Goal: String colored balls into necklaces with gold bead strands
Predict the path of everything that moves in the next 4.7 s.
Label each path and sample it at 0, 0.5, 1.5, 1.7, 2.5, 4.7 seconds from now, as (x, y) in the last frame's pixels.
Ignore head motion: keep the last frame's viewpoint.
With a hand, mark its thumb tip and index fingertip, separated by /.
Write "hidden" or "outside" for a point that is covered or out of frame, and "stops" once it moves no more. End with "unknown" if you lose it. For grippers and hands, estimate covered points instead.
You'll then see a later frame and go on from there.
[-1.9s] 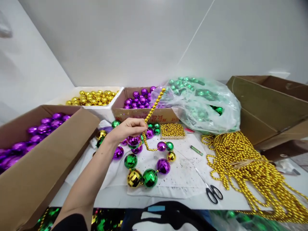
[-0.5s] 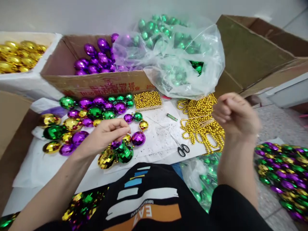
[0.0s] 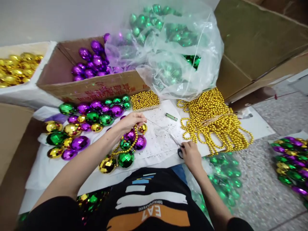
necklace of purple, green and gold balls with a gold bead strand: (126, 144) (126, 142) (126, 143) (125, 142) (120, 143) (115, 145)
black-handled scissors: (180, 147) (181, 147) (160, 142) (153, 133) (178, 139) (177, 141)
left hand: (149, 119)/(145, 121) (141, 116)/(138, 119) (137, 118)/(133, 120) (137, 118)/(133, 121) (126, 115)/(124, 119) (118, 125)/(118, 128)
right hand: (185, 143)/(184, 143) (183, 150)/(182, 142) (164, 142)/(155, 143) (156, 131)/(149, 134) (180, 143)/(180, 138) (164, 121)/(169, 128)

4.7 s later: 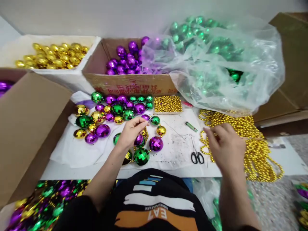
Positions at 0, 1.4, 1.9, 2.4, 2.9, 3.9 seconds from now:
necklace of purple, green and gold balls with a gold bead strand: (142, 141) hidden hidden hidden (128, 158) (142, 148)

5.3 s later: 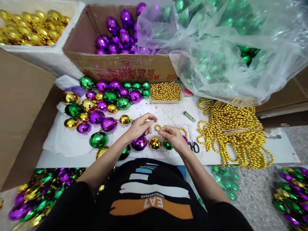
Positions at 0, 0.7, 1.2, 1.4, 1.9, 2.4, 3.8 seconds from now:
left hand: (155, 121)/(156, 121) (158, 127)/(157, 130) (157, 122)/(153, 121) (157, 124)/(153, 124) (150, 126)/(148, 130) (149, 127)/(146, 129) (145, 120)/(145, 126)
right hand: (158, 131)/(159, 135) (159, 129)/(159, 131) (157, 132)/(157, 133) (159, 130)/(158, 132) (151, 127)/(149, 129) (158, 125)/(157, 129) (164, 104)/(168, 111)

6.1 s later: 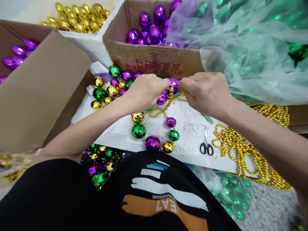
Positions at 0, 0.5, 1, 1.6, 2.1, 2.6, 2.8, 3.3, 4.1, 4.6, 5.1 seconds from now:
necklace of purple, green and gold balls with a gold bead strand: (156, 117) (161, 115) (166, 112) (164, 126) (169, 121) (171, 104) (166, 108) (164, 118) (162, 125) stops

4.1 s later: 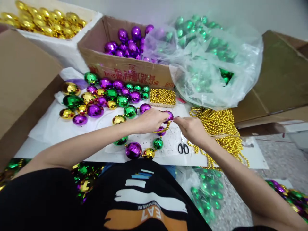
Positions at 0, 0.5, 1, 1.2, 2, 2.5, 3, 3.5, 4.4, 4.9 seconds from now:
necklace of purple, green and gold balls with a gold bead strand: (142, 130) (142, 128) (143, 130) (143, 130) (143, 135) (143, 136) (143, 138) (141, 141) stops
left hand: (163, 120)/(164, 124) (151, 137)/(153, 139) (149, 146)/(150, 149) (149, 152)/(151, 155) (141, 159)/(146, 155) (141, 154)/(154, 151) (145, 144)/(145, 146) (147, 139)/(152, 142) (149, 130)/(154, 130) (145, 130)/(147, 131)
right hand: (178, 122)/(173, 122) (160, 137)/(156, 137) (160, 145)/(156, 147) (160, 152)/(154, 154) (152, 162)/(147, 163) (150, 155)/(151, 156) (157, 141)/(159, 146) (153, 140)/(156, 141) (147, 137)/(156, 137) (157, 134)/(156, 136)

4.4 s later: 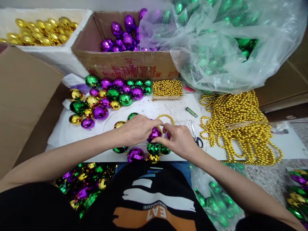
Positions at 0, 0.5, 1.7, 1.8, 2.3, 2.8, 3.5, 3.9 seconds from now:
left hand: (154, 128)/(160, 126) (150, 128)/(152, 128) (153, 131)/(153, 133) (153, 132)/(154, 133) (152, 122)/(158, 121) (153, 120)/(153, 121) (157, 124)/(152, 122) (156, 128)/(154, 126)
right hand: (153, 135)/(163, 134) (163, 131)/(163, 132) (157, 136)/(158, 136) (156, 137)/(158, 135) (162, 118)/(165, 115) (158, 121)/(156, 121) (159, 122)/(155, 121) (160, 125)/(157, 124)

